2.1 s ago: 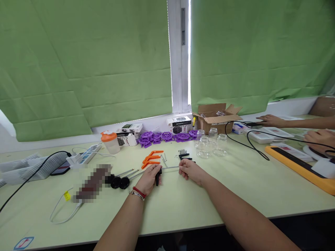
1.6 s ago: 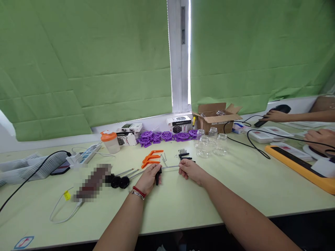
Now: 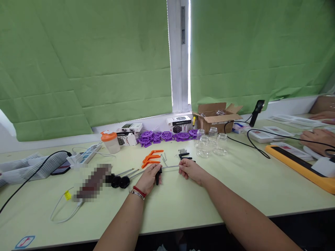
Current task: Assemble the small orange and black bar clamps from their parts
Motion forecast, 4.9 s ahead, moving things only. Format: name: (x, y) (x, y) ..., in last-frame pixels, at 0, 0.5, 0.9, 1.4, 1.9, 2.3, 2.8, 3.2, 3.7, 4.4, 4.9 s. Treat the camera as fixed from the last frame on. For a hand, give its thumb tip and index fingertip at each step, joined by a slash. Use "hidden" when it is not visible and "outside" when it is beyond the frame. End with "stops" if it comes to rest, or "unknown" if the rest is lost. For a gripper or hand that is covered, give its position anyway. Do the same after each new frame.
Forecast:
black clamp body with metal bar: (161, 169) (161, 170) (161, 170) (161, 170) (161, 170) (161, 169) (161, 170) (161, 169) (129, 187) (130, 189) (127, 184)
left hand: (161, 165)/(162, 167) (161, 164)/(162, 167) (161, 165)/(162, 167) (161, 164)/(162, 167) (162, 165)/(162, 167) (162, 165)/(162, 167) (162, 165)/(162, 167) (165, 169)/(163, 167) (134, 188)/(128, 184) (133, 187)/(125, 181) (131, 183)/(125, 178)
right hand: (179, 167)/(180, 168) (178, 166)/(181, 170) (178, 166)/(181, 170) (179, 166)/(181, 170) (179, 167)/(181, 170) (179, 167)/(181, 170) (179, 166)/(181, 170) (179, 166)/(181, 169) (179, 164)/(180, 169) (178, 165)/(180, 169) (184, 157)/(186, 161)

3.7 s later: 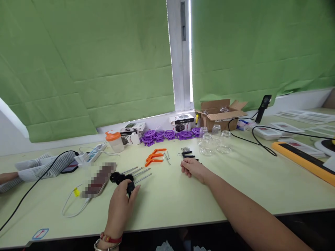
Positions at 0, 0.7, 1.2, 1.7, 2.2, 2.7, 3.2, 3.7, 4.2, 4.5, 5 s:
small black clamp jaw: hidden hidden hidden (192, 163) (185, 164) (176, 168) stops
left hand: (138, 186)/(133, 181) (137, 185)/(130, 179) (135, 180)/(129, 176) (169, 165)/(165, 159) (178, 170)/(176, 165) (178, 168)/(178, 167) stops
right hand: (182, 162)/(182, 167) (181, 163)/(183, 167) (187, 155)/(189, 159) (197, 166)/(196, 164) (187, 166)/(187, 165) (178, 171)/(178, 172) (189, 156)/(186, 156) (192, 152)/(184, 150) (193, 154)/(186, 154) (193, 154)/(186, 153) (192, 152)/(188, 152)

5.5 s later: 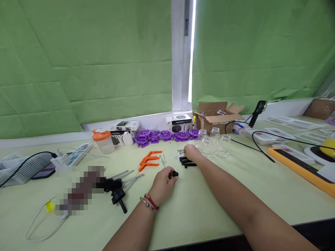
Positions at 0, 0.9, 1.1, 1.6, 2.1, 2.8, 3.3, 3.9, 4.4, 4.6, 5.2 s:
small metal spring: hidden hidden hidden hidden hidden hidden hidden hidden (178, 147) (178, 142) (173, 165)
right hand: (184, 155)/(183, 155) (184, 151)/(183, 153) (179, 154)/(178, 156) (175, 170)/(173, 171) (175, 170)/(173, 172) (187, 151)/(181, 151) (186, 153)/(182, 154) (185, 153)/(182, 154) (182, 148)/(179, 148) (181, 147)/(178, 141) (175, 166)/(172, 160)

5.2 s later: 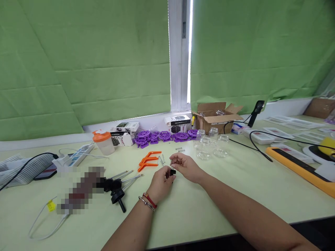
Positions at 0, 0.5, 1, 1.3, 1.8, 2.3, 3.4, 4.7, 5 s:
small black clamp jaw: (173, 172) (172, 173) (171, 173) (171, 173) (171, 176) (171, 176) (152, 172) (148, 178) (148, 178)
small black clamp jaw: (189, 165) (189, 165) (189, 165) (189, 165) (189, 165) (189, 165) (189, 165) (176, 168) (171, 169)
left hand: (174, 176)/(172, 176) (174, 176)/(173, 176) (174, 176)/(173, 176) (174, 175)/(173, 176) (173, 176)/(172, 169) (173, 175)/(170, 173) (152, 173)/(152, 175) (170, 173)/(168, 166) (173, 172)/(174, 171)
right hand: (173, 166)/(170, 160) (175, 170)/(171, 170) (175, 173)/(170, 173) (174, 173)/(170, 173) (174, 174)/(169, 173) (174, 174)/(169, 172) (187, 155)/(184, 153) (181, 172)/(178, 169) (174, 175)/(173, 173)

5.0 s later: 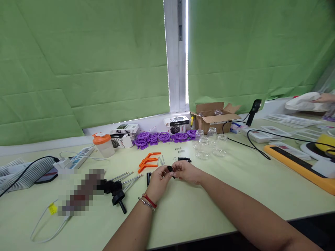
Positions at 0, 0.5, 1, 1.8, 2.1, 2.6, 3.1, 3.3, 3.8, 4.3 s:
left hand: (172, 173)/(173, 172) (174, 176)/(174, 178) (174, 176)/(174, 177) (173, 176)/(175, 174) (173, 177)/(174, 177) stops
right hand: (173, 176)/(173, 173) (172, 178)/(172, 176) (173, 179)/(172, 178) (183, 157)/(181, 156) (183, 154)/(181, 156) (181, 155)/(181, 156) (181, 156)/(180, 156) (181, 156)/(180, 156) (181, 155)/(180, 155) (174, 162)/(174, 163)

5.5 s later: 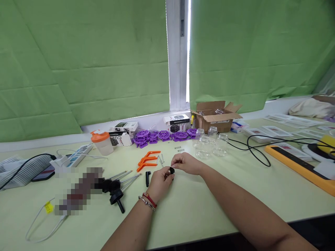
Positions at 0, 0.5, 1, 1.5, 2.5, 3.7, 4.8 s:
small metal spring: (181, 151) (181, 150) (181, 149) (181, 149) (172, 158) (171, 166) (172, 169)
right hand: (173, 166)/(173, 167) (186, 152)/(181, 148) (187, 152)/(182, 152) (187, 151)/(182, 151) (174, 160)/(172, 155) (172, 165)/(169, 160) (173, 170)/(170, 172)

